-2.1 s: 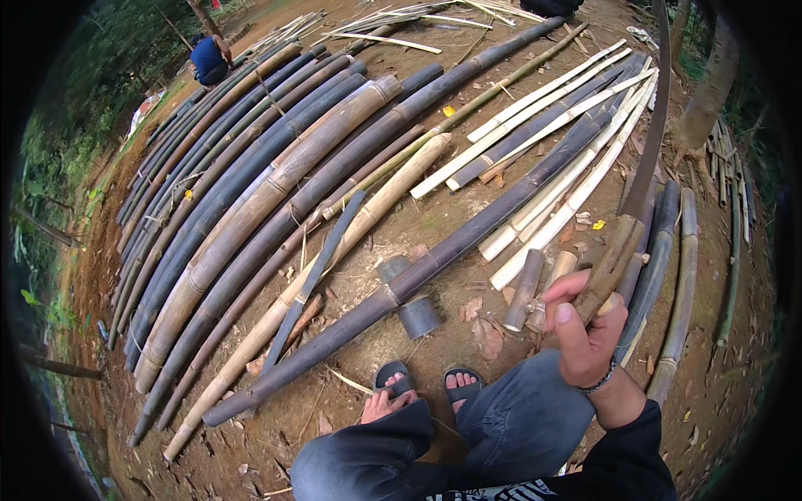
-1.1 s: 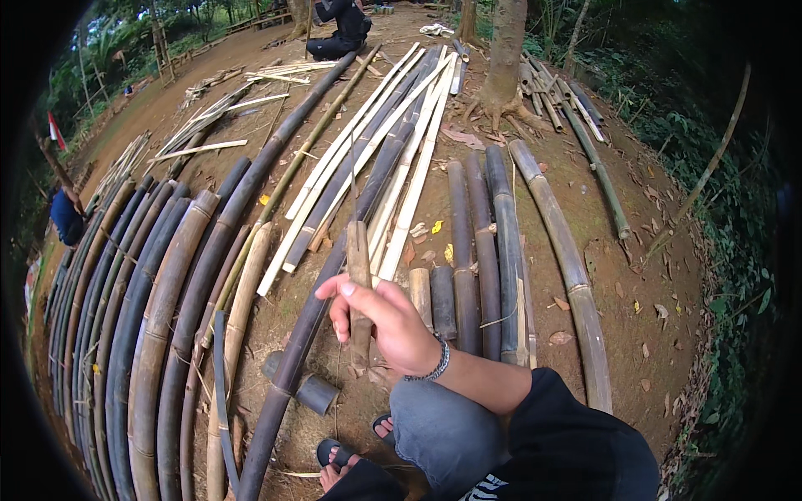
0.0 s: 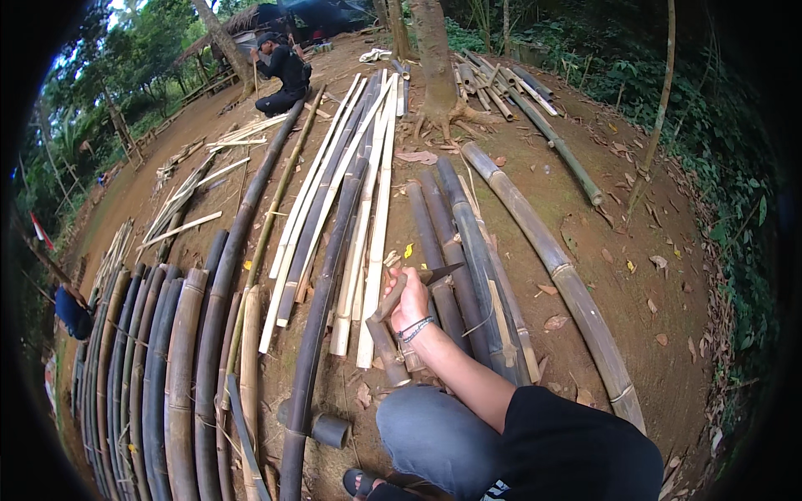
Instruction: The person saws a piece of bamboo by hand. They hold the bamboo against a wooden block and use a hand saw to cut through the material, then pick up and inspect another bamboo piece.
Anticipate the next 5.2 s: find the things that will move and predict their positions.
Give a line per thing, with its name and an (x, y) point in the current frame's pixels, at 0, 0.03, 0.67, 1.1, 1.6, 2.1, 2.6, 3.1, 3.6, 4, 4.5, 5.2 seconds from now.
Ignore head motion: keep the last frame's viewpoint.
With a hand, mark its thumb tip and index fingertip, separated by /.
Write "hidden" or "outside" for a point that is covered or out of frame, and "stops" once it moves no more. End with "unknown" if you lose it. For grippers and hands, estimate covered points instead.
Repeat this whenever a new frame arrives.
hand saw with wooden handle: (416, 278) (414, 278) (413, 282) (402, 281) (469, 269) (549, 304) (538, 325) (511, 308) (453, 303) (461, 312) (454, 315) (429, 264)
left hand: (367, 473)/(363, 473) (367, 473)/(363, 474) (380, 491)/(381, 492) (367, 477)/(363, 476) (343, 464)/(337, 461) (333, 477)/(328, 475) (299, 450)/(287, 437) (302, 476)/(282, 459) (305, 477)/(288, 464) (312, 480)/(294, 467) (306, 481)/(288, 466) (290, 497)/(275, 490)
right hand: (403, 266)/(391, 271) (403, 266)/(390, 271) (409, 273)/(399, 280) (401, 274)/(391, 281) (451, 310)/(438, 321) (553, 326)/(543, 340) (548, 346)/(541, 359) (526, 337)/(520, 350) (459, 330)/(455, 344) (464, 335)/(458, 347) (456, 334)/(450, 346) (449, 303)/(443, 313)

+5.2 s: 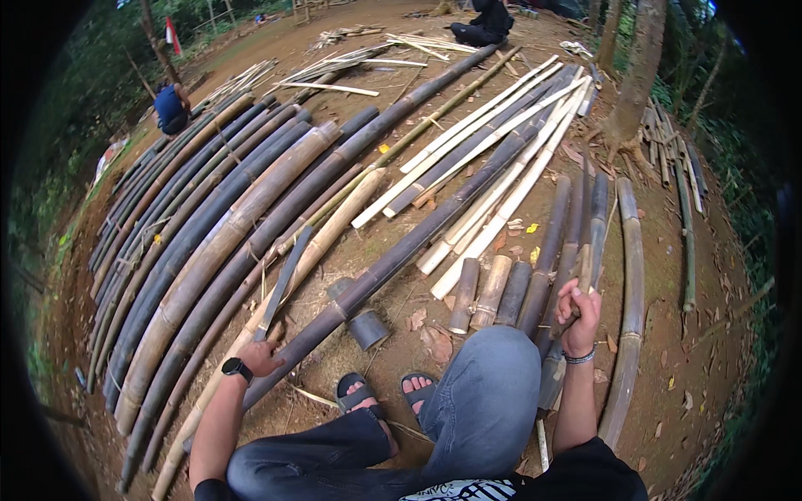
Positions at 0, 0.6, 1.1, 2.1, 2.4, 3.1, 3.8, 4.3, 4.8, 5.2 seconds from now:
hand saw with wooden handle: (585, 245) (467, 167) (528, 173) (479, 264) (462, 267) (485, 263) (473, 271) (468, 274) (448, 289) (414, 312)
long dark purple bamboo pole: (382, 269) (382, 269) (382, 269) (382, 269) (382, 269) (399, 262) (386, 275) (381, 280) (385, 278) (375, 281)
left hand: (287, 361)/(277, 347) (196, 347)/(186, 344) (339, 319)/(319, 304) (380, 294)/(351, 271) (356, 308)/(333, 280) (336, 332)/(317, 307) (332, 321)/(317, 298) (337, 322)/(317, 296) (346, 334)/(326, 316) (326, 344)/(309, 327)
right hand: (579, 287)/(566, 293) (509, 225)/(489, 239) (557, 292)/(542, 271) (504, 301)/(501, 310) (484, 302)/(477, 308) (502, 308)/(493, 307) (501, 311)/(489, 313) (496, 313)/(484, 317) (477, 326)/(467, 327) (447, 341)/(439, 345)

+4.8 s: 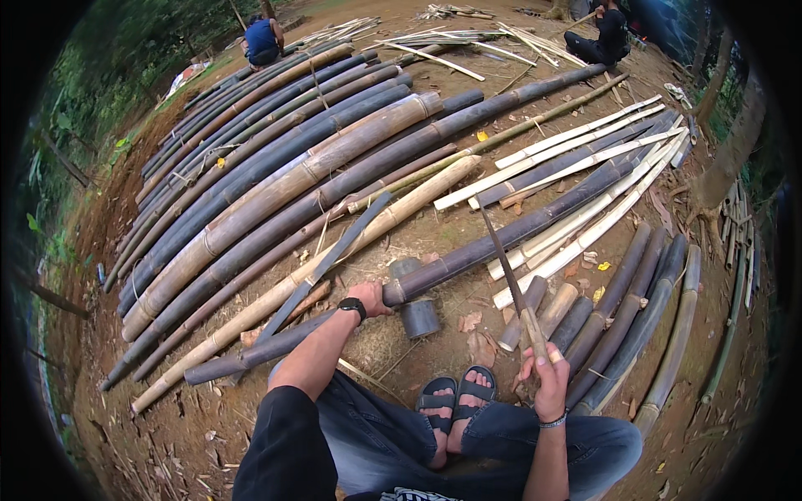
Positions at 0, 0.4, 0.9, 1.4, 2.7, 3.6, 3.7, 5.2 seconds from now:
hand saw with wooden handle: (523, 308) (480, 319) (471, 324) (477, 326) (475, 312) (467, 302) (465, 302) (458, 291)
left hand: (393, 314)/(376, 289) (368, 318)/(355, 296) (398, 302)/(374, 276) (419, 295)/(398, 274) (432, 290)/(417, 271) stops
right hand: (539, 356)/(527, 352) (504, 360)/(492, 361) (491, 361)/(482, 363) (495, 361)/(486, 363) (484, 359)/(492, 353) (480, 332)/(480, 328) (483, 339)/(482, 337) (466, 332)/(469, 334)

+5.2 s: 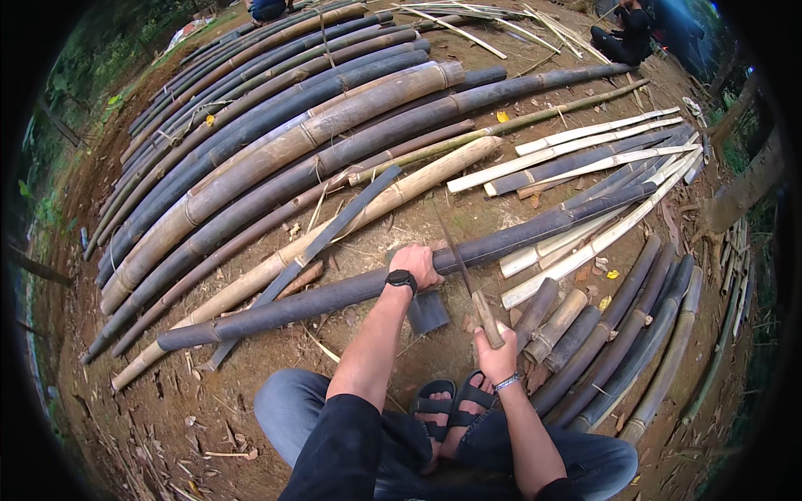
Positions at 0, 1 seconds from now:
hand saw with wooden handle: (474, 293) (473, 313)

